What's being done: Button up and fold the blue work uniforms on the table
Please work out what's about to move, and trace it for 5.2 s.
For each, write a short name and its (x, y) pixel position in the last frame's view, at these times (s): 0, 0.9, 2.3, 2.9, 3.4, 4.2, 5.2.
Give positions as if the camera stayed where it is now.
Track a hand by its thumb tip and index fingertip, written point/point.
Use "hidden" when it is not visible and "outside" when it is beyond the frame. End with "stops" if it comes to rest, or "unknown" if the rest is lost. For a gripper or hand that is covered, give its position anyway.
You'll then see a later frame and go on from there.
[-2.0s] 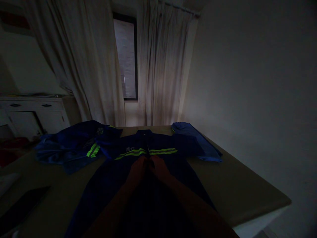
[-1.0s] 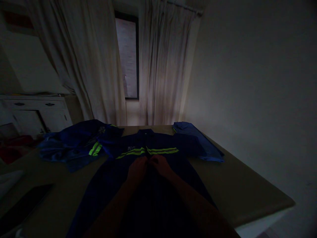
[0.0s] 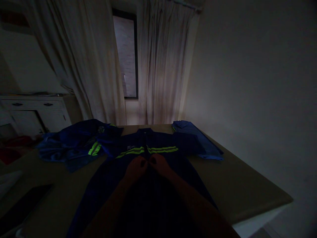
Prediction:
dark blue work shirt with reflective stripes: (148, 175) (148, 176) (149, 170) (152, 174) (149, 175) (148, 168) (148, 172)
left hand: (146, 162)/(146, 164) (147, 160)/(148, 161) (144, 156)/(147, 152) (154, 173)/(153, 163) (109, 154)/(108, 152) (105, 147)/(101, 149) (106, 150)/(111, 148)
right hand: (150, 163)/(149, 162) (151, 154)/(151, 153) outside (156, 234)/(152, 224) (181, 139)/(185, 134) (198, 137)/(197, 136) (178, 143)/(173, 143)

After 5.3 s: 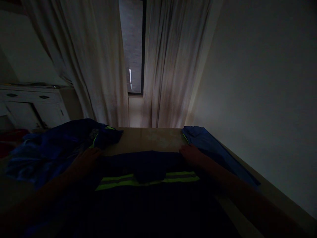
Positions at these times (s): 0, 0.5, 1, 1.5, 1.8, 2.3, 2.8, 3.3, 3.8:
dark blue work shirt with reflective stripes: (149, 202) (145, 202) (145, 214) (147, 207) (146, 208) (140, 203) (142, 204) (162, 206) (165, 209)
left hand: (96, 159)/(103, 155) (82, 163)/(82, 156) (112, 144)/(120, 137) (84, 199)/(99, 183) (89, 198)/(100, 181) (77, 192)/(91, 179) (84, 194)/(99, 182) (139, 172)/(136, 162) (177, 179)/(174, 167)
right hand: (184, 156)/(178, 155) (130, 177)/(127, 164) (133, 166)/(130, 162) (136, 165)/(138, 156) (126, 164)/(133, 157) (123, 150)/(128, 149) (131, 159)/(132, 156) (219, 163)/(227, 160) (220, 161)/(221, 149)

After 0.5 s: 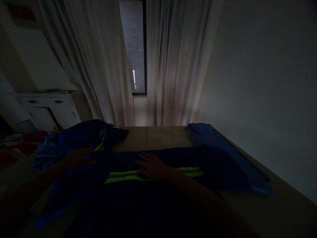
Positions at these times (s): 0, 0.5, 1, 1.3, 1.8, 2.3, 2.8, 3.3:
dark blue work shirt with reflective stripes: (151, 197) (150, 206) (153, 201) (153, 202) (147, 198) (149, 198) (167, 200) (171, 203)
left hand: (94, 160)/(93, 154) (118, 141)/(125, 135) (96, 191)/(109, 178) (101, 190)/(110, 176) (90, 185)/(102, 174) (97, 187)/(109, 177) (145, 168)/(142, 159) (181, 175)/(178, 164)
right hand: (137, 172)/(134, 161) (139, 163)/(136, 159) (142, 162)/(144, 154) (132, 160)/(139, 154) (129, 148)/(134, 147) (137, 156)/(137, 153) (225, 160)/(234, 157) (226, 157)/(227, 146)

